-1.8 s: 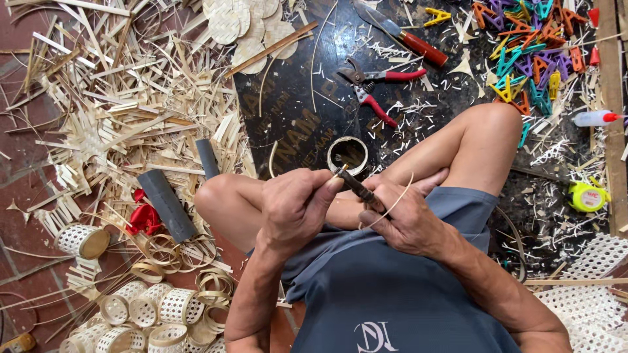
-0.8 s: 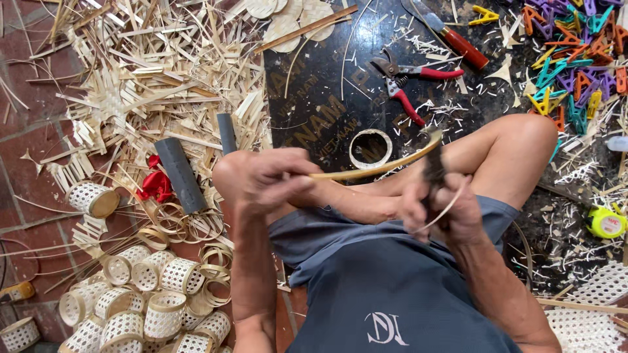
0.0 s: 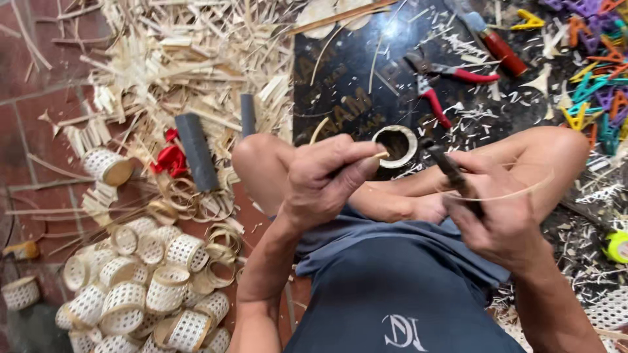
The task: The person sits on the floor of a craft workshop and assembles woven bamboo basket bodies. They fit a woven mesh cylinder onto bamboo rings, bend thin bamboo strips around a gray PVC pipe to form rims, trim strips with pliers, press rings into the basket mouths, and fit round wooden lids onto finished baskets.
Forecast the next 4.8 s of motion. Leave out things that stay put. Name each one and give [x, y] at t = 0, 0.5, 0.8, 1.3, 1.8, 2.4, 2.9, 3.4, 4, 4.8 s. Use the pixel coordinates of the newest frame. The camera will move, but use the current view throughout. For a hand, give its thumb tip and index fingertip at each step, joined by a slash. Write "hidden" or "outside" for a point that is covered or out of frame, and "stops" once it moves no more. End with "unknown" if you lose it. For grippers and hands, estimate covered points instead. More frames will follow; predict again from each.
dark-handled cutting pliers: [451, 175] [424, 173] [422, 184] [424, 185] [424, 192] [414, 199] [471, 152] [532, 103] hidden hidden
curved bamboo rim strip: [339, 149] [332, 152] [334, 154] [328, 161] [323, 173] [329, 175] [325, 169] [385, 160] [533, 160] [506, 196]
thin pale bamboo strip: [502, 196] [464, 191] [448, 206] [459, 205] [461, 202] [442, 215] hidden hidden hidden hidden
left hand: [372, 164]/[377, 150] [395, 160]/[395, 148] [397, 171]/[391, 165] [401, 177]/[394, 166] [400, 182]/[392, 165] [399, 189]/[389, 176] [281, 147]/[291, 142] [272, 137]/[290, 131] [376, 153]/[368, 145] [399, 143]/[407, 128]
right hand: [450, 199]/[454, 181] [421, 188]/[438, 178] [423, 210]/[417, 205] [419, 206]/[425, 196] [419, 211]/[424, 201] [419, 223]/[412, 221] [532, 76]/[547, 72] [466, 146]/[451, 134] [594, 173]/[577, 175] [568, 197]/[552, 195]

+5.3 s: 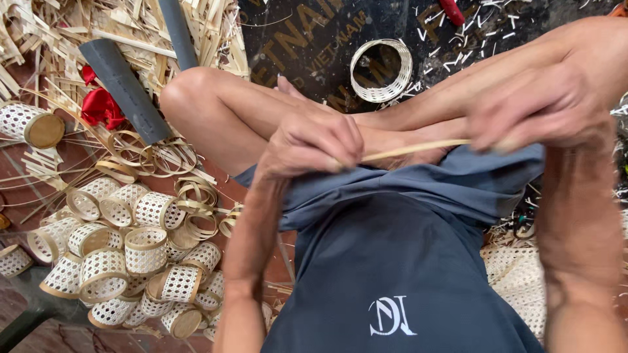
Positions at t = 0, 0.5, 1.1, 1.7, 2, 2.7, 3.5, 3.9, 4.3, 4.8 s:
curved bamboo rim strip: [412, 148] [383, 44] hidden hidden hidden hidden hidden hidden hidden hidden
woven mesh basket cylinder: [381, 71] [382, 70] [381, 67] [376, 70] [375, 67] [346, 129] [339, 123] [337, 123] [337, 123] [329, 128]
left hand: [335, 164]/[347, 162] [363, 124]/[373, 108] [376, 88]/[376, 87] [361, 94]/[362, 97] [356, 101]/[364, 99] [339, 171]/[342, 158] [333, 177]/[328, 171] [329, 182]/[331, 171] stops
right hand: [498, 141]/[477, 136] [404, 109]/[404, 103] [402, 114]/[404, 107] [397, 112]/[401, 106] [390, 108]/[395, 99] [371, 164]/[370, 159] [360, 154]/[355, 146] [370, 163]/[369, 161] [375, 162]/[364, 158] [378, 173]/[355, 154]

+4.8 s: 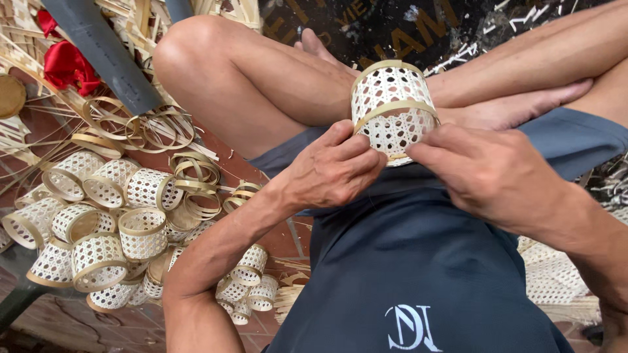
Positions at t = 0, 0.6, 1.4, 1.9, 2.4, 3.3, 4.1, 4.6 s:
woven mesh basket cylinder: [394, 111] [399, 106] [398, 105] [393, 103] [397, 105] [387, 119] stops
left hand: [373, 172]/[382, 158] [374, 174]/[382, 163] [377, 168]/[391, 155] [376, 168]/[390, 153] [377, 159]/[393, 144] [368, 176]/[383, 161] [363, 183]/[373, 166] [371, 170]/[375, 155]
right hand: [442, 166]/[418, 142] [430, 168]/[412, 149] [427, 161]/[409, 150] [421, 155]/[412, 146] [460, 94]/[449, 79] [407, 169]/[401, 152] [432, 178]/[415, 165] [422, 167]/[409, 158]

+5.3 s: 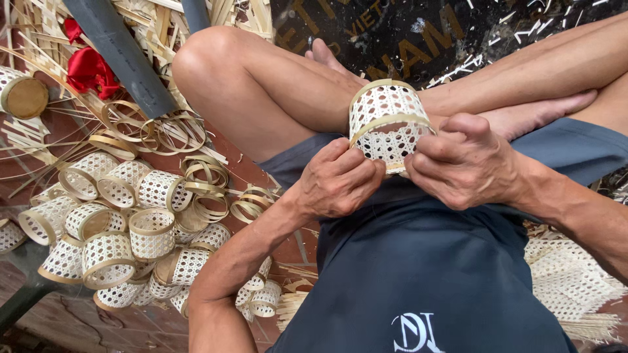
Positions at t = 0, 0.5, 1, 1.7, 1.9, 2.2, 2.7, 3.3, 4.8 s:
woven mesh basket cylinder: [391, 126] [395, 112] [399, 101] [420, 76] [415, 46] [426, 11] [425, 25] [441, 84] [456, 52]
left hand: [373, 178]/[379, 164] [349, 147]/[371, 128] [367, 153]/[383, 135] [393, 66]/[399, 43] [381, 47]/[379, 11] [400, 27]/[389, 1] outside [425, 105]/[421, 90] [442, 72]/[426, 29]
right hand: [424, 174]/[410, 161] [412, 154]/[407, 146] [423, 143]/[438, 120] [430, 40]/[455, 51] [461, 6]/outside outside outside [458, 103]/[471, 84] [485, 62]/[481, 53]

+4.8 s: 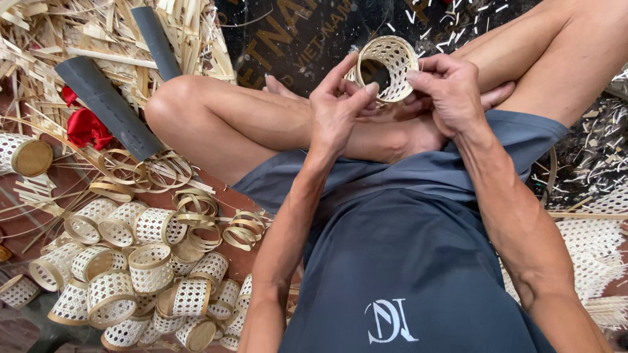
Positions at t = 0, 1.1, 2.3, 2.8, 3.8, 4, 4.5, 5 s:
woven mesh basket cylinder: [386, 69] [375, 81] [367, 29] [368, 29] [372, 34] [373, 32] [375, 29] [376, 27]
round woven bamboo lid: hidden hidden hidden outside [373, 30] [373, 28] stops
left hand: [374, 87]/[356, 54] [372, 57]/[367, 51] [348, 49]/[341, 32] [353, 41]/[349, 31] [336, 23]/[339, 10] [343, 27]/[341, 12] [348, 35]/[345, 15] [364, 42]/[342, 14]
right hand: [413, 73]/[411, 67] [388, 55]/[384, 50] outside outside [401, 28]/[401, 23] [401, 25]/[401, 20] [397, 20]/[404, 8] [390, 18]/[395, 3]

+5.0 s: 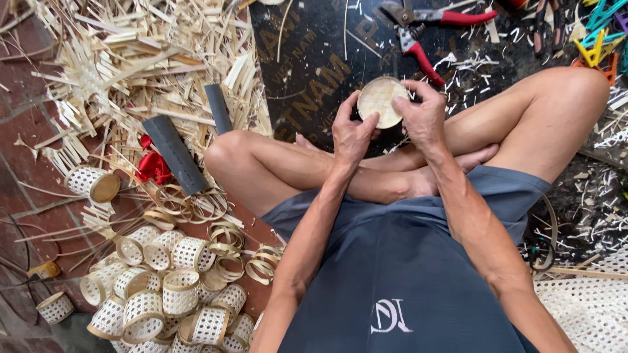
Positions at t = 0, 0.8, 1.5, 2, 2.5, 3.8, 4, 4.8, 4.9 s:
woven mesh basket cylinder: [384, 104] [386, 108] [380, 114] [381, 130] [383, 131] [373, 115] stops
round woven bamboo lid: [384, 102] [386, 110] [378, 118] [381, 130] [383, 132] [371, 117] stops
slender tan bamboo strip: [283, 25] [283, 25] [283, 25] [283, 25] [283, 25] [283, 25] [283, 25] [380, 67] [376, 85]
left hand: [375, 114]/[359, 93] [379, 92]/[378, 81] [358, 126]/[357, 106] [372, 112]/[370, 101] [380, 115]/[379, 102] [343, 126]/[342, 115] [347, 121]/[351, 111] [305, 125]/[314, 117] [300, 134]/[306, 127]
right hand: [395, 98]/[399, 87] [392, 92]/[387, 81] [396, 116]/[394, 88] [390, 120]/[395, 102] [387, 113]/[385, 102] [321, 9]/[330, 11] [296, 4]/[312, 21] [348, 88]/[345, 86] [384, 69]/[380, 60]

